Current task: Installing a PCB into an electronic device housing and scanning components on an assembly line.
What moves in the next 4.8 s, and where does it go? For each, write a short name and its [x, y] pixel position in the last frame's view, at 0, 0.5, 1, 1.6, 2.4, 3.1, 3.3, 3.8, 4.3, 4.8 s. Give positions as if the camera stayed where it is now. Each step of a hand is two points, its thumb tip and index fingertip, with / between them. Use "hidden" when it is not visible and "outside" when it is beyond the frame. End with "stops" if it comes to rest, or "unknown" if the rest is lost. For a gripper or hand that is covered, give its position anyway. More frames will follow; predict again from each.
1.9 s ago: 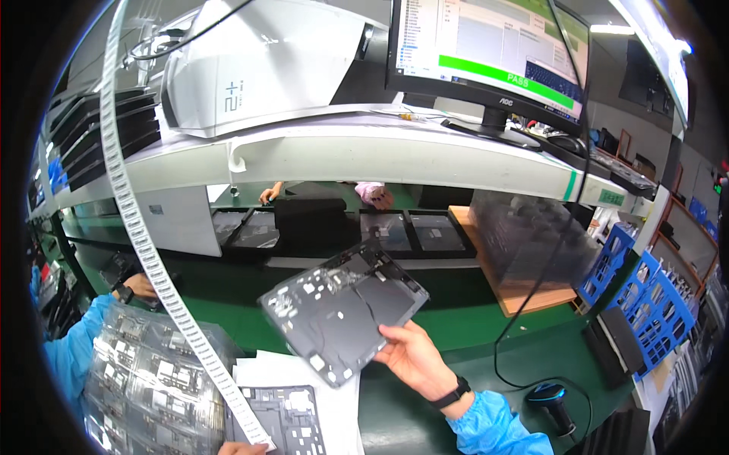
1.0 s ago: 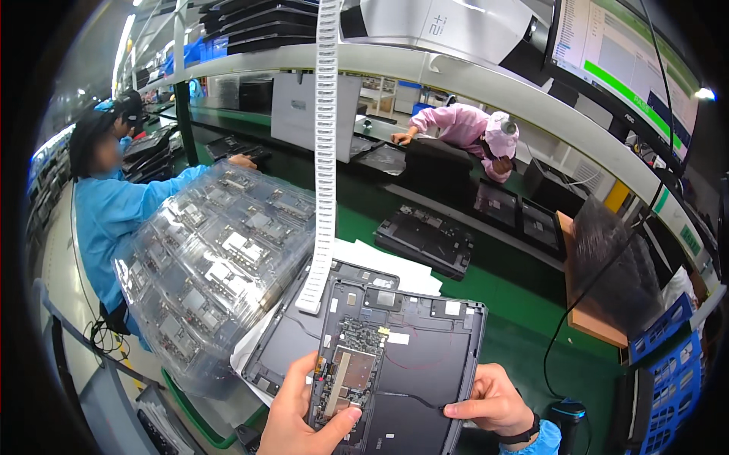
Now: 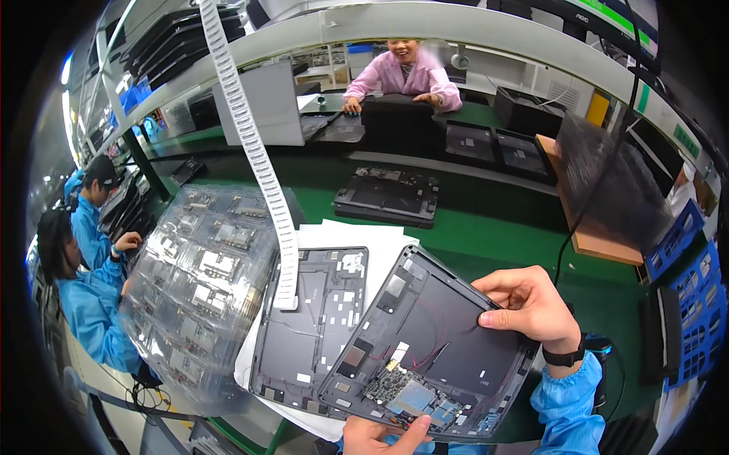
gray tablet housing with circuit board: [431, 348] [428, 356] [451, 362] [427, 361] [463, 242] [491, 213] [493, 213] [502, 214] [500, 215] [509, 212]
left hand: [429, 421]/[424, 411] [417, 419]/[414, 411] [422, 414]/[417, 394] [389, 413]/[393, 404] [372, 352]/[374, 343] [395, 140]/[389, 150] [410, 161]/[388, 139] [378, 131]/[378, 148] [370, 134]/[376, 155] [369, 133]/[381, 150]
right hand: [481, 318]/[467, 288] [470, 322]/[452, 293] [474, 318]/[459, 294] [494, 335]/[471, 315] [504, 243]/[494, 239] [524, 225]/[520, 220] [529, 224]/[523, 218] [537, 225]/[532, 219] [536, 223]/[534, 220] [546, 221]/[538, 216]

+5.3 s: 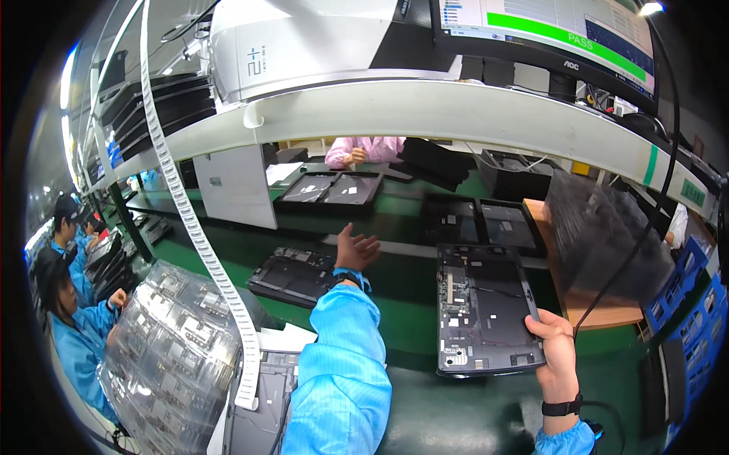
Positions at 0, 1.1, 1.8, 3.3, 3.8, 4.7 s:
gray tablet housing with circuit board: [486, 311] [459, 320] [460, 318] [478, 407] outside hidden
stack of black foam pads: [434, 163] [415, 222] [412, 214] [435, 443] stops
left hand: [350, 224]/[362, 234] [360, 220]/[377, 234] [378, 261]/[381, 256] [401, 443]/[397, 422] outside outside
right hand: [528, 317]/[521, 309] [496, 317]/[502, 307] [497, 311]/[490, 300] [529, 411]/[524, 398] outside/[520, 443] unknown

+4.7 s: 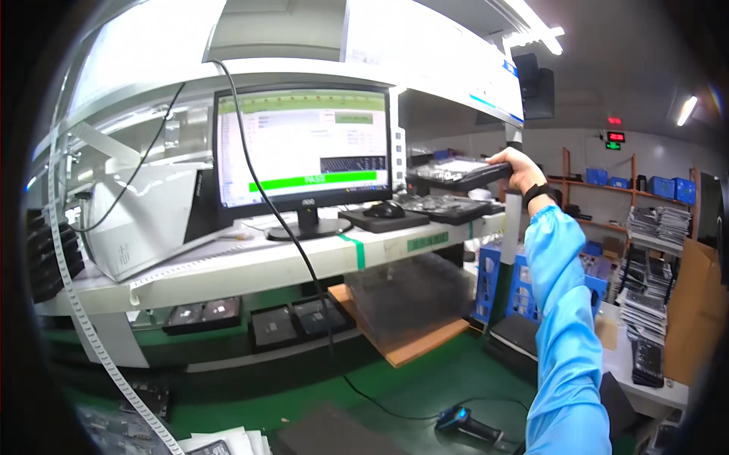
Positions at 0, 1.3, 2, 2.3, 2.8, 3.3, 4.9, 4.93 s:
gray tablet housing with circuit board: [459, 172] hidden hidden hidden hidden hidden [440, 215] [440, 215]
stack of black foam pads: [336, 436] outside [551, 324] [523, 327] [523, 330] [533, 336] stops
long white barcode label strip: [91, 336] [91, 336] [91, 336] [91, 336] [91, 336] [91, 336] [110, 322] [112, 323]
right hand: [489, 156]/[492, 156] outside [598, 324]/[584, 326] [554, 308]/[565, 303] [546, 348]/[555, 317] [492, 390]/[485, 369] outside outside

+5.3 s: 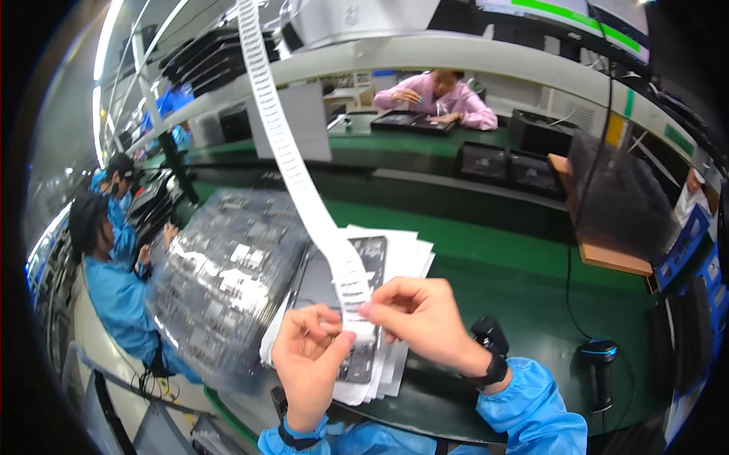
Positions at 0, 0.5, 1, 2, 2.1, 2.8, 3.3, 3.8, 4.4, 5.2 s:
long white barcode label strip: [290, 165] [296, 170] [301, 163] [274, 131] stops
empty gray tablet housing: [336, 296] [336, 296] [336, 296] [297, 257] [294, 254] [494, 367] [490, 390] stops
single black foam pad: hidden hidden hidden [704, 314] [714, 305] [612, 363] [472, 385] stops
small barcode sticker: hidden [349, 332] [348, 332] hidden hidden [559, 413] [514, 404] [507, 400] stops
white foam separator sheet: [387, 300] [387, 300] [387, 300] [387, 300] [387, 300] [387, 300] [387, 300] [362, 310] [377, 435] hidden
left hand: [351, 338]/[325, 328] [348, 344]/[346, 322] [330, 337]/[329, 328] unknown
right hand: [365, 309]/[366, 311] [369, 333]/[372, 319] [372, 341]/[364, 330] unknown

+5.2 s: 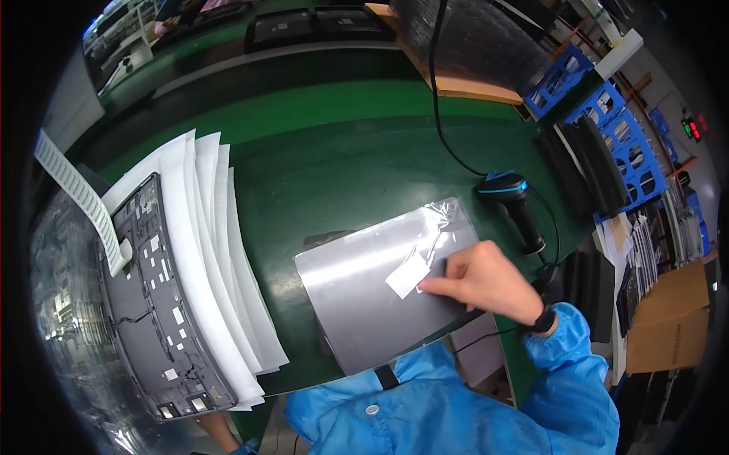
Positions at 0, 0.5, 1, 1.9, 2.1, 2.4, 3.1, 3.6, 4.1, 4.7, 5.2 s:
empty gray tablet housing: [390, 284] [390, 284] [390, 284] [414, 96] [413, 279] [343, 304] [344, 256] stops
black and blue barcode scanner: [511, 205] [518, 213] [491, 288] [503, 167] [503, 150] [503, 130] [510, 135] [505, 138] [321, 145] [469, 162] [495, 171]
printed circuit board: hidden hidden hidden hidden hidden hidden hidden hidden hidden outside [318, 451]
left hand: [201, 399]/[194, 397] outside [360, 381]/[367, 387] [504, 367]/[484, 374] [534, 376]/[523, 386] [448, 363]/[443, 352] unknown
right hand: [441, 286]/[461, 288] [519, 248]/[512, 232] [507, 319]/[492, 297] unknown

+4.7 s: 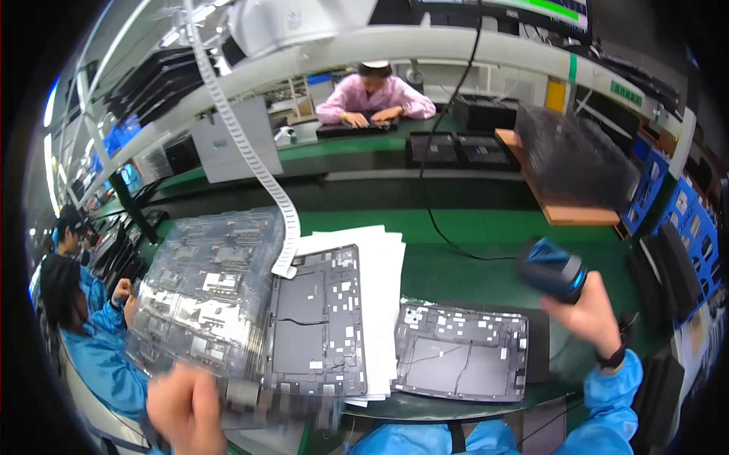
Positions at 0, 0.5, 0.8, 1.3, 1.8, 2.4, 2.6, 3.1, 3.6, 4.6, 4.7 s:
empty gray tablet housing: [461, 353] [461, 353] [461, 356] [492, 358] stops
black and blue barcode scanner: [555, 273] [582, 283] stops
printed circuit board: [273, 404] [390, 447] [389, 425] [434, 434] [466, 384] [458, 385] [478, 374] [456, 371] [451, 392] stops
left hand: [219, 371]/[221, 382] outside/[407, 450] [406, 418]/[406, 402] [437, 435]/[454, 433] [458, 387]/[469, 369] [470, 378]/[462, 366] [482, 373]/[480, 355] [475, 369]/[472, 359] [469, 376]/[463, 373] [468, 379]/[458, 379] [469, 378]/[458, 379]
right hand: [550, 307]/[551, 290] [582, 310]/[600, 293] [512, 402]/[516, 365] [492, 373]/[500, 384] [495, 370]/[498, 379] [491, 381]/[495, 382] [496, 377]/[501, 378] [489, 369]/[493, 362] [473, 375]/[474, 367] [477, 378]/[477, 377] [477, 378]/[478, 376]

